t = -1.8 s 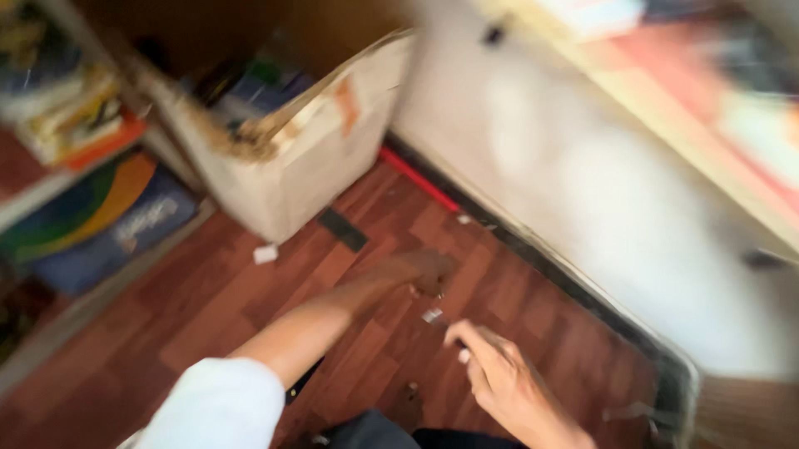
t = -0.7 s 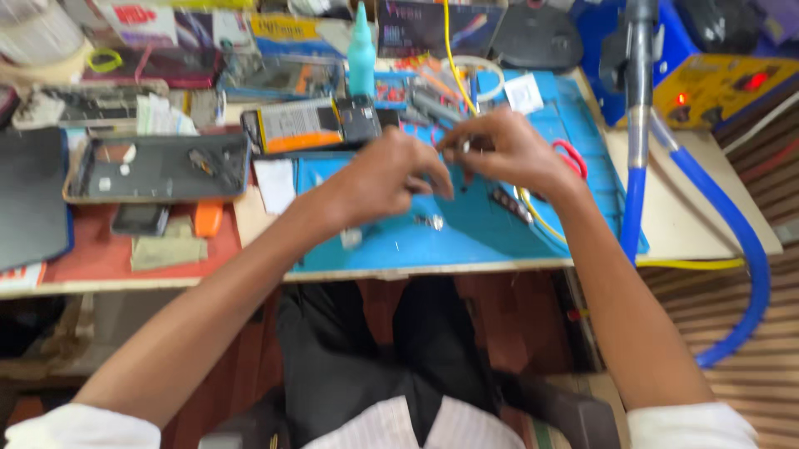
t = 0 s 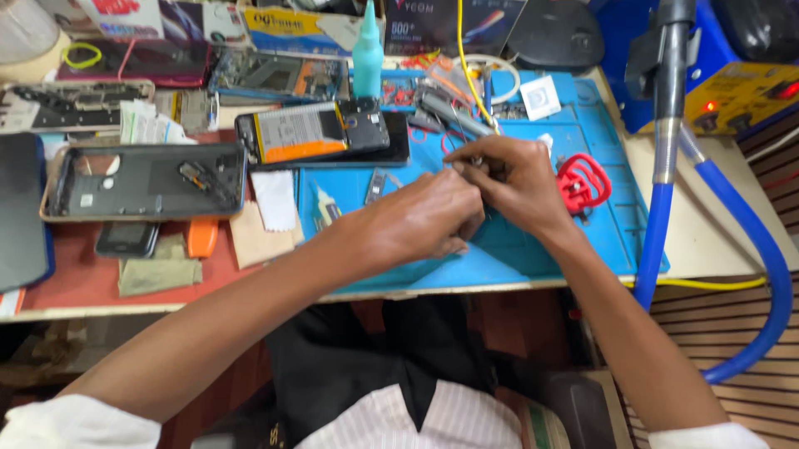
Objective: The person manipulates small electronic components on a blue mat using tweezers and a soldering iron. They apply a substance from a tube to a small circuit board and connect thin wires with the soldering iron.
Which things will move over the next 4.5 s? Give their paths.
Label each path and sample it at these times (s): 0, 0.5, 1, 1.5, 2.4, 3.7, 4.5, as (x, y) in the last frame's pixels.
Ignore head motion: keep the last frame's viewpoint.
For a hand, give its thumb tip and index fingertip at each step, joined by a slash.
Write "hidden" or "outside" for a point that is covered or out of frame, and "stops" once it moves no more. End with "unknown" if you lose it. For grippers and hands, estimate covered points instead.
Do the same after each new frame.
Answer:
small circuit board: (401, 261) (401, 261) (401, 261) (436, 192) (428, 172) (429, 184) (429, 191)
black metal tweezers: (484, 167) (492, 145) (495, 160) (530, 134) (508, 193) (501, 197) (497, 197)
left hand: (457, 248)/(456, 234) (456, 205)/(461, 195) (436, 191)/(454, 185) (423, 223)/(427, 199) (426, 213)/(429, 184) (426, 216)/(432, 188) (423, 219)/(432, 188)
right hand: (460, 170)/(453, 157) (478, 135)/(473, 127) (488, 138)/(472, 132) (508, 130)/(494, 117) (474, 197)/(487, 190) (469, 201)/(483, 200) (466, 202)/(481, 202)

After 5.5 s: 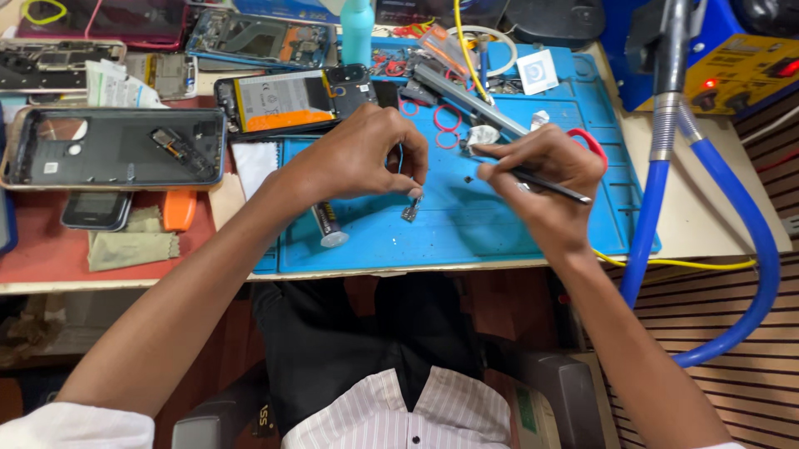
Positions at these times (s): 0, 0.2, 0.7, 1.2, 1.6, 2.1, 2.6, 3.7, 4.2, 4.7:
black metal tweezers: (529, 177) (518, 181) (589, 148) (487, 190) (508, 174) (501, 174) (506, 182) (513, 181) (520, 178) (521, 170)
flat metal pry blade with white-green label: (539, 121) (539, 121) (539, 121) (539, 121) (556, 120) (534, 74) (492, 92) (414, 136) (412, 127) (402, 130)
left hand: (415, 197)/(417, 184) (418, 190)/(421, 178) (409, 129)/(420, 111) (470, 97)/(491, 83) (546, 122)/(569, 113) (520, 100)/(526, 94) (467, 83)/(470, 68) (392, 137)/(392, 122) (399, 139)/(398, 111) (391, 125)/(396, 111)
right hand: (489, 170)/(506, 167) (475, 161)/(490, 156) (539, 123)/(554, 126) (462, 190)/(454, 183) (480, 172)/(475, 163) (480, 176)/(475, 165) (477, 178)/(476, 172) (473, 170)/(478, 173) (480, 165)/(488, 168) (477, 160)/(494, 165)

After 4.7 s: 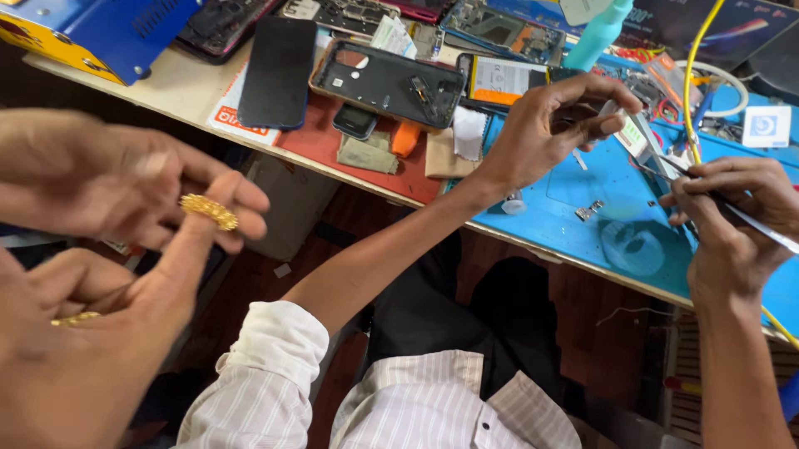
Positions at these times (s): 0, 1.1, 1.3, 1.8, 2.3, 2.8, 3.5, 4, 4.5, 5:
black metal tweezers: (730, 208) (721, 202) (710, 200) (701, 201) (699, 206) (698, 220) (673, 243) stops
flat metal pry blade with white-green label: (628, 132) (606, 132) (600, 130) (607, 129) (604, 147) (597, 153) (593, 156) stops
left hand: (618, 126)/(626, 116) (623, 117)/(635, 106) (609, 95)/(610, 92) (621, 124)/(600, 101) (613, 181)/(607, 141) (590, 179)/(597, 150) (588, 179)/(595, 157) (586, 189)/(595, 161) stops
right hand: (679, 187)/(699, 196) (677, 187)/(689, 179) (670, 182)/(679, 175) (658, 188)/(674, 177) (654, 195)/(675, 182) (652, 212)/(671, 206) (637, 235)/(653, 239) stops

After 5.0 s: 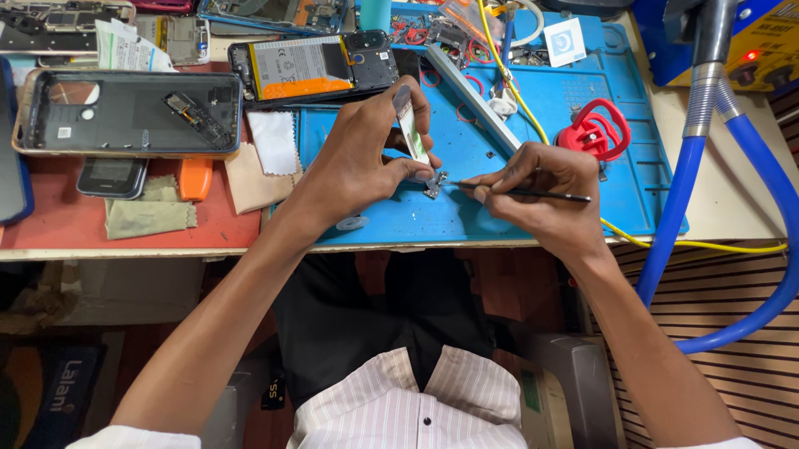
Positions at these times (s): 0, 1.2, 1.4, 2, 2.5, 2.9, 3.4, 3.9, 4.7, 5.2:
black metal tweezers: (522, 191) (520, 190) (522, 186) (522, 189) (524, 190) (521, 192) (519, 192) (526, 191) (521, 175) (532, 165)
left hand: (426, 162)/(419, 129) (426, 164)/(419, 130) (428, 165)/(419, 130) (425, 166)/(418, 132) (425, 166)/(420, 129) (426, 166)/(420, 129) (424, 165)/(418, 129) (422, 162)/(415, 127) (436, 146)/(422, 129) (435, 145)/(421, 121)
right hand: (486, 191)/(501, 193) (486, 189)/(501, 190) (488, 185)/(504, 186) (491, 186)/(505, 186) (491, 183)/(508, 186) (487, 188)/(502, 189) (486, 190)/(502, 192) (491, 190)/(510, 193) (487, 183)/(502, 171) (495, 175)/(513, 167)

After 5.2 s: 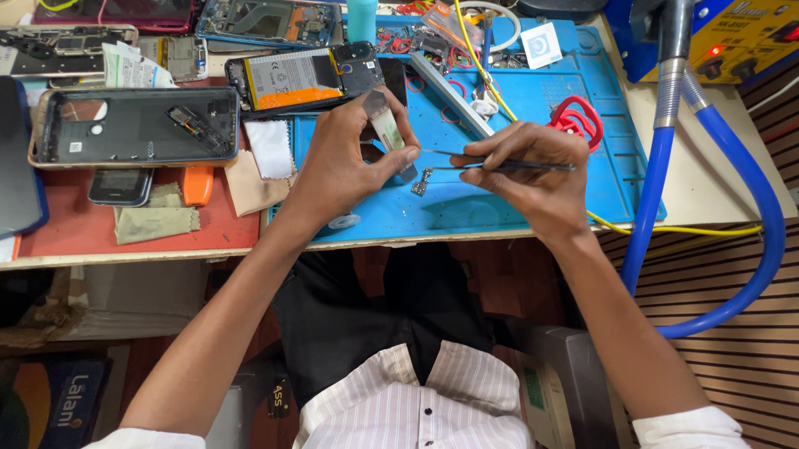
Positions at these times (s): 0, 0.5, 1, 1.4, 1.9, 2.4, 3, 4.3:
black metal tweezers: (504, 163) (521, 107) (559, 53) (493, 86) (480, 94) (465, 103) stops
flat metal pry blade with white-green label: (388, 132) (381, 106) (392, 95) (417, 140) stops
flux syringe with grey-yellow label: (342, 220) (342, 220) (342, 220) (342, 220) (406, 127) (447, 159) (489, 124) (496, 139)
left hand: (416, 150)/(401, 129) (410, 119)/(391, 99) (410, 107)/(391, 28) (410, 91)/(410, 70) (420, 93)/(424, 82) (448, 162)/(426, 126) (441, 151)/(445, 134) (420, 185)/(421, 158)
right hand: (472, 174)/(487, 166) (472, 110)/(485, 98) (516, 84)/(540, 39) (455, 110)/(464, 76) (412, 118)/(421, 90) (443, 150)/(459, 123) (481, 123)/(501, 112) (471, 151)/(515, 135)

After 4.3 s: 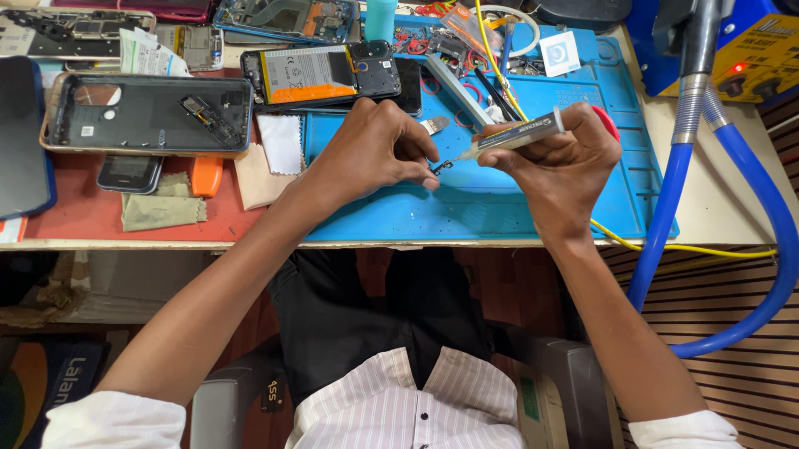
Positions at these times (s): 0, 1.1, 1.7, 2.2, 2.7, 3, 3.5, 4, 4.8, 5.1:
small circuit board: (441, 168) (445, 154) (444, 155) (442, 155) (443, 155) (444, 155) (443, 155) (445, 153) stops
flux syringe with grey-yellow label: (517, 135) (518, 148) (521, 147) (520, 148) (514, 154) (515, 153) (515, 155) (522, 117) (489, 113) (488, 112)
left hand: (432, 180)/(435, 152) (438, 163)/(436, 157) (437, 165)/(435, 156) (436, 161)/(433, 155) (437, 163)/(433, 154) (437, 163)/(433, 154) (436, 163)/(433, 154) (434, 159)/(439, 143) (442, 154)/(445, 149) (443, 159)/(448, 151)
right hand: (487, 148)/(533, 133) (488, 151)/(532, 157) (493, 146)/(535, 152) (494, 146)/(535, 158) (483, 153)/(531, 164) (487, 151)/(536, 166) (486, 153)/(533, 165) (562, 113)/(552, 118) (501, 147)/(521, 139) (462, 157)/(468, 141)

